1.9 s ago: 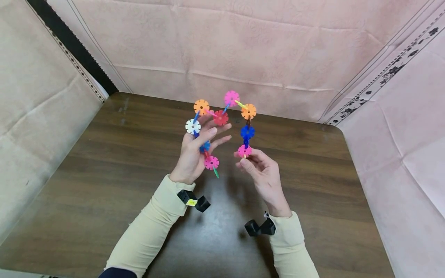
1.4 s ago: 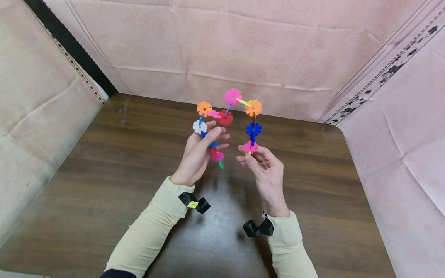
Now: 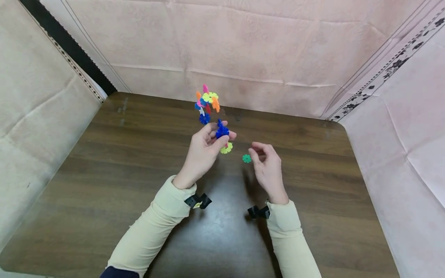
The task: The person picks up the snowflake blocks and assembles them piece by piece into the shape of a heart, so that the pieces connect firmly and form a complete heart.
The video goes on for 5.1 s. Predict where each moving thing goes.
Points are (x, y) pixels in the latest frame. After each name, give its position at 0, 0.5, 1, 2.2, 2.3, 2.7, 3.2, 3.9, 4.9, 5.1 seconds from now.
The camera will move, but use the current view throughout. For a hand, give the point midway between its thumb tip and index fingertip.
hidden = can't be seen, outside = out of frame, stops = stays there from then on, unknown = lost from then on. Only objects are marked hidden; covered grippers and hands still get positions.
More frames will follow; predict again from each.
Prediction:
multicolored snowflake block heart: (214, 118) (212, 123) (206, 122) (208, 123) (208, 123) (212, 121) (232, 110) (231, 108) (237, 114) (239, 114)
green snowflake block: (247, 158) (248, 157) (238, 155) (232, 154) (232, 155) (233, 154) (234, 147) (230, 146) (232, 153) (232, 153)
left hand: (228, 131) (219, 124) (214, 123) (218, 128) (218, 129) (223, 126) (224, 126) (223, 129) (225, 138) (226, 138)
right hand: (248, 147) (243, 157) (237, 156) (230, 151) (231, 151) (233, 151) (234, 147) (262, 138) (244, 141) (243, 141)

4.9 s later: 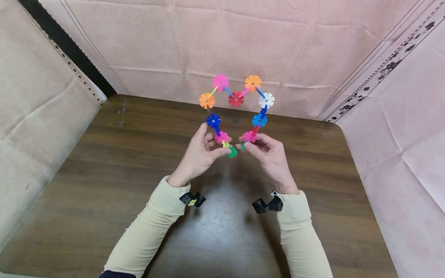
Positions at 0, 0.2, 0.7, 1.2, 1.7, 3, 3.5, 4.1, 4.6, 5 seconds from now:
multicolored snowflake block heart: (236, 114) (238, 114) (241, 115) (236, 116) (241, 110) (238, 112) (240, 113) (249, 118) (251, 121) (245, 118)
left hand: (225, 138) (225, 138) (225, 138) (225, 138) (228, 144) (227, 143) (229, 143) (232, 147) stops

